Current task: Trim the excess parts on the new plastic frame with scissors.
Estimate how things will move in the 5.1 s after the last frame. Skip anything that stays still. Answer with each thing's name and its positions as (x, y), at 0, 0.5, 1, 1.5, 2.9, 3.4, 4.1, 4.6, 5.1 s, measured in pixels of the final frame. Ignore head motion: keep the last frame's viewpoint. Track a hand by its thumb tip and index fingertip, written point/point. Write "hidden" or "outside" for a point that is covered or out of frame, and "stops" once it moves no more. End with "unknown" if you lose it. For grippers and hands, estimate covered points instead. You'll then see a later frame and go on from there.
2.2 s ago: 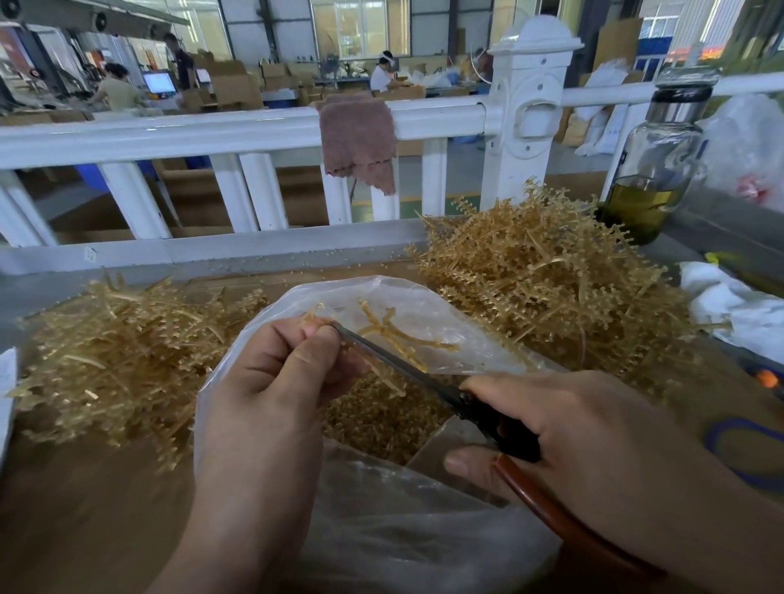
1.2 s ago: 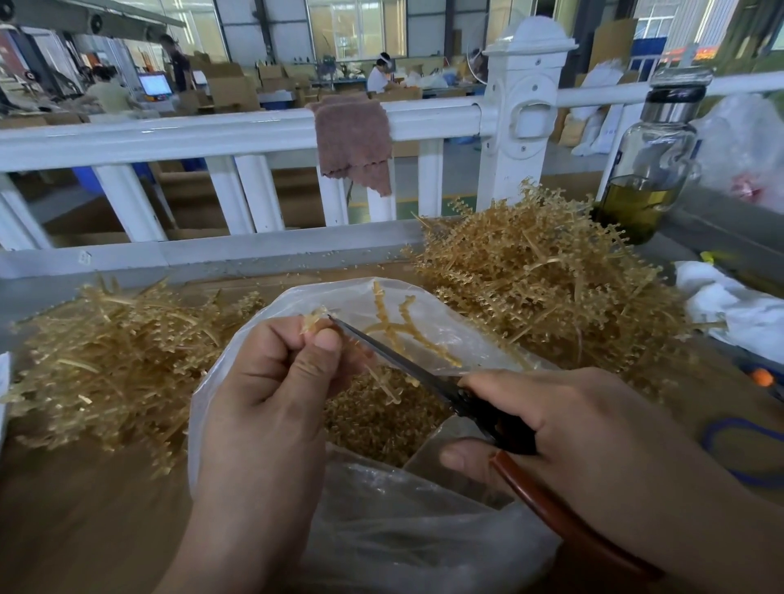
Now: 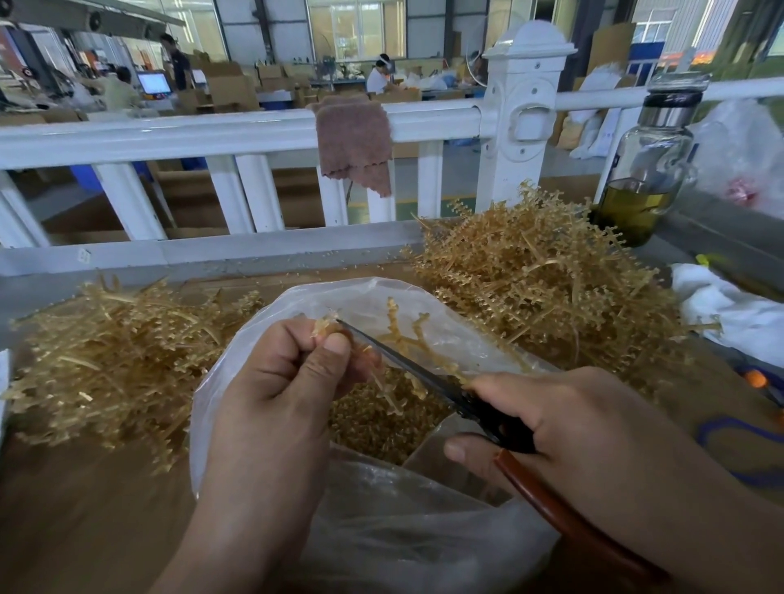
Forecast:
scissors with red-brown handles: (511, 441) (502, 442) (500, 445) (489, 448) (495, 446) (494, 447) (490, 441) (494, 446) (497, 441)
amber branched plastic frame: (377, 353) (361, 357) (363, 381) (354, 377) (364, 388) (363, 389) (363, 389) (367, 393) (370, 396)
left hand: (338, 338)/(350, 358) (313, 327)/(337, 346) (342, 325)/(336, 332) (318, 331)/(331, 339) (318, 326)/(350, 334) (319, 325)/(349, 340) (322, 329)/(351, 337) (325, 333)/(357, 349) (336, 334)/(358, 347)
right hand: (458, 452)/(492, 437) (448, 456)/(489, 437) (440, 453)/(477, 434) (430, 475)/(440, 409) (435, 452)/(456, 424) (436, 455)/(463, 428) (435, 450)/(475, 433) (438, 450)/(478, 440) (437, 445)/(471, 429)

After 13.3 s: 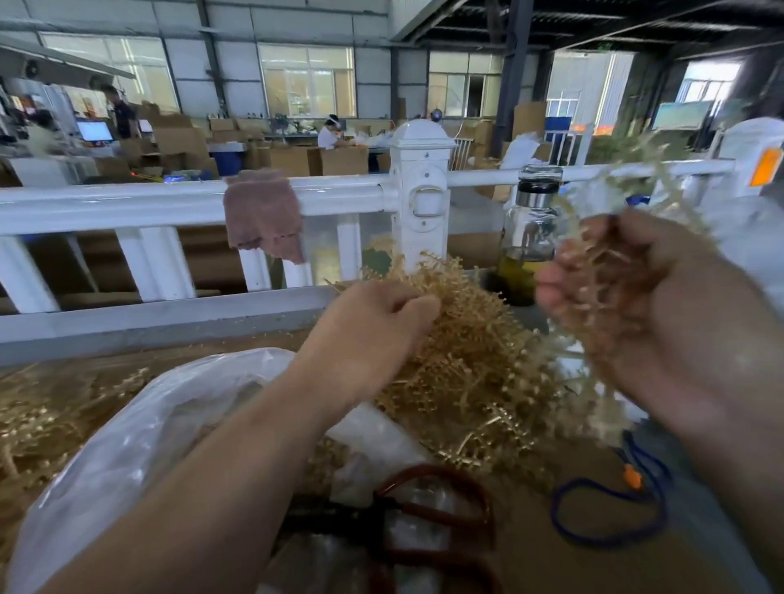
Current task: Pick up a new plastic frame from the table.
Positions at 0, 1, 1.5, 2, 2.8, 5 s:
amber branched plastic frame: (594, 288) (288, 449) (274, 508) (258, 498) (286, 483) hidden
left hand: (440, 301)/(432, 330) (229, 530)/(279, 461) (214, 528)/(240, 501) (217, 471)/(250, 486) outside/(280, 574) unknown
right hand: (619, 217)/(595, 228) (298, 405)/(284, 402) (294, 474)/(272, 492) (283, 508)/(282, 483) (276, 487)/(272, 451) unknown

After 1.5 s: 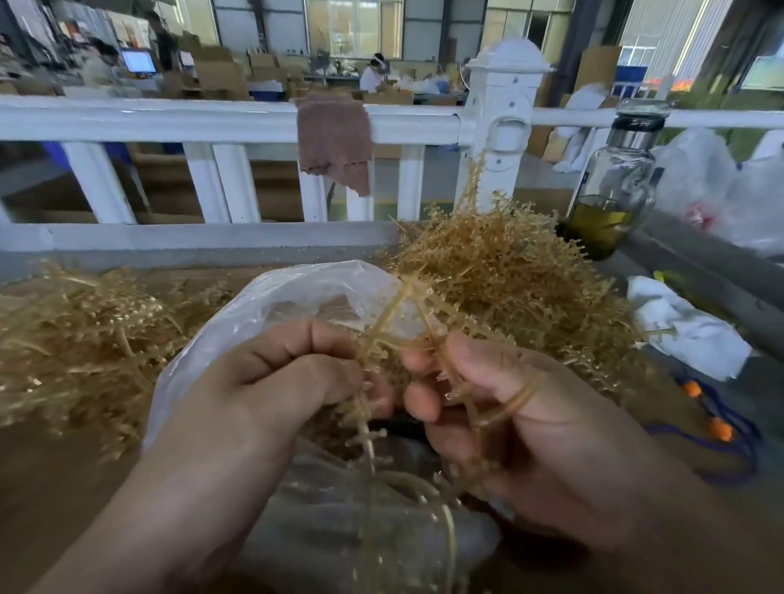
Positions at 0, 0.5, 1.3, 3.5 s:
amber branched plastic frame: (410, 386) (397, 374) (429, 361) hidden
left hand: (357, 395)/(366, 381) (367, 339)/(371, 372) (438, 449)/(424, 441) unknown
right hand: (443, 350)/(402, 374) (436, 378)/(423, 362) (416, 366)/(403, 336) unknown

